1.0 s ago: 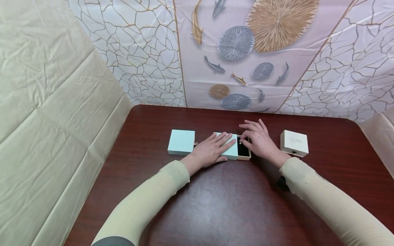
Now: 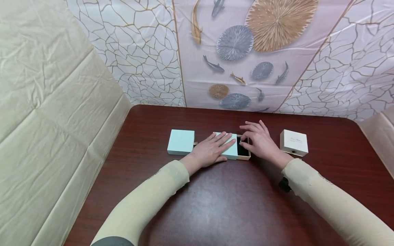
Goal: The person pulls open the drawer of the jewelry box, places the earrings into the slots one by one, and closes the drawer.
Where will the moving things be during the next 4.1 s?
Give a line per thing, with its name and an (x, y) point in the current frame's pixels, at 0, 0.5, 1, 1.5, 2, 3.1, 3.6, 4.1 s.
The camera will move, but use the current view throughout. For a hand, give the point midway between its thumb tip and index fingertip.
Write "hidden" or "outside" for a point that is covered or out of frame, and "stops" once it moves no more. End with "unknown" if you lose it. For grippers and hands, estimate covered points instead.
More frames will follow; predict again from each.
right hand: (245, 142) (244, 141) (248, 141) (258, 134) (261, 136) (259, 138) stops

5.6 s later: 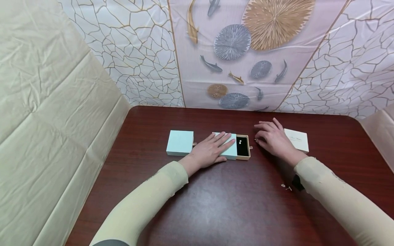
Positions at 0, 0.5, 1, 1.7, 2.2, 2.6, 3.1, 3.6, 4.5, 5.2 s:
small pearl earring: (255, 139) (255, 139) (254, 140) (248, 143) (244, 146) (242, 147) stops
right hand: (260, 139) (260, 140) (258, 140) (252, 143) (248, 146) (246, 147) (247, 147) (248, 145) (248, 144) (254, 144)

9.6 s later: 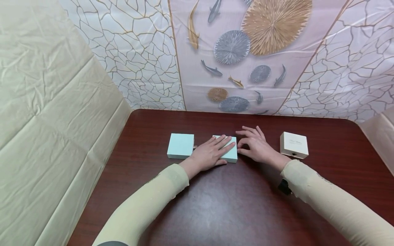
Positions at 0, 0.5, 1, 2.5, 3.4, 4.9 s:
cream white jewelry box: (294, 145) (294, 145) (294, 145) (294, 145) (289, 148) (276, 150)
right hand: (242, 150) (250, 149) (270, 145) (292, 148) (286, 150) (270, 150)

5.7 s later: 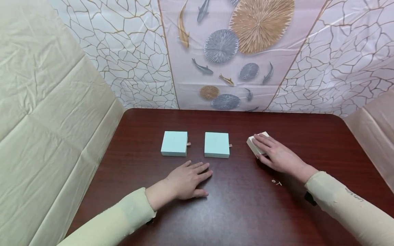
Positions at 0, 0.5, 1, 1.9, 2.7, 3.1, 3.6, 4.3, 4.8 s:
right hand: (258, 147) (256, 145) (258, 147) (257, 152) (262, 150) (270, 146) (278, 144) (282, 145) (282, 146)

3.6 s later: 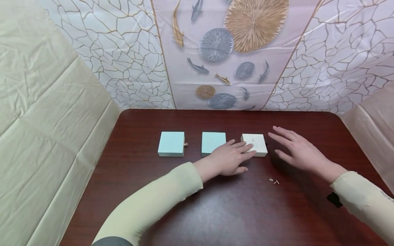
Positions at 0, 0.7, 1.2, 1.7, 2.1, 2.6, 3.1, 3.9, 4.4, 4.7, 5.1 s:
left hand: (255, 161) (263, 151) (264, 150) (264, 150) (262, 150) stops

